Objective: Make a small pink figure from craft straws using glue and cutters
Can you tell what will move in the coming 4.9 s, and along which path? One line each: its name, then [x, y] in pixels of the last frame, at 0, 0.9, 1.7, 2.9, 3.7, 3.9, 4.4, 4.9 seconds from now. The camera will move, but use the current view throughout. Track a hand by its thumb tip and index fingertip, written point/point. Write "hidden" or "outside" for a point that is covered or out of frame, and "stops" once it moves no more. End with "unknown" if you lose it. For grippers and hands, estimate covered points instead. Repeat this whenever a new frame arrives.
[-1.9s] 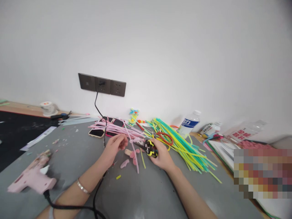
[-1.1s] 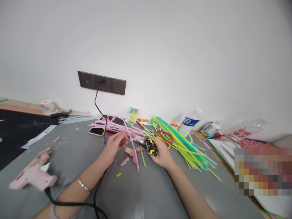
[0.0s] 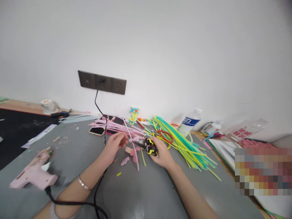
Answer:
left hand: [127, 132]/[127, 140] [127, 132]/[127, 141] [127, 132]/[127, 141] [128, 133]/[127, 141] [132, 136]/[130, 144] [133, 138]/[131, 146] stops

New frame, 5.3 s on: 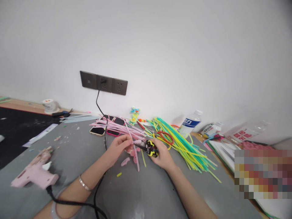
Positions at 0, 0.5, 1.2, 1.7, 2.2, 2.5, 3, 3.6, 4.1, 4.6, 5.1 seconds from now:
black and yellow cutters: [151, 148] [153, 147] [169, 154] [160, 156] [167, 152] stops
left hand: [134, 140]/[130, 146] [131, 137]/[128, 142] [132, 139]/[129, 144] [132, 140]/[129, 144] [134, 138]/[131, 144] [135, 139]/[132, 146] [139, 143]/[135, 149] [131, 139]/[132, 136] [133, 139]/[131, 140] [134, 140]/[130, 143] [133, 140]/[129, 143]
right hand: [151, 152]/[147, 143] [153, 151]/[151, 139] [167, 159]/[168, 148] [159, 160]/[163, 149] [140, 144]/[140, 135] [135, 143]/[134, 141] [138, 144]/[136, 144] [137, 143]/[136, 143] [139, 141]/[136, 141] stops

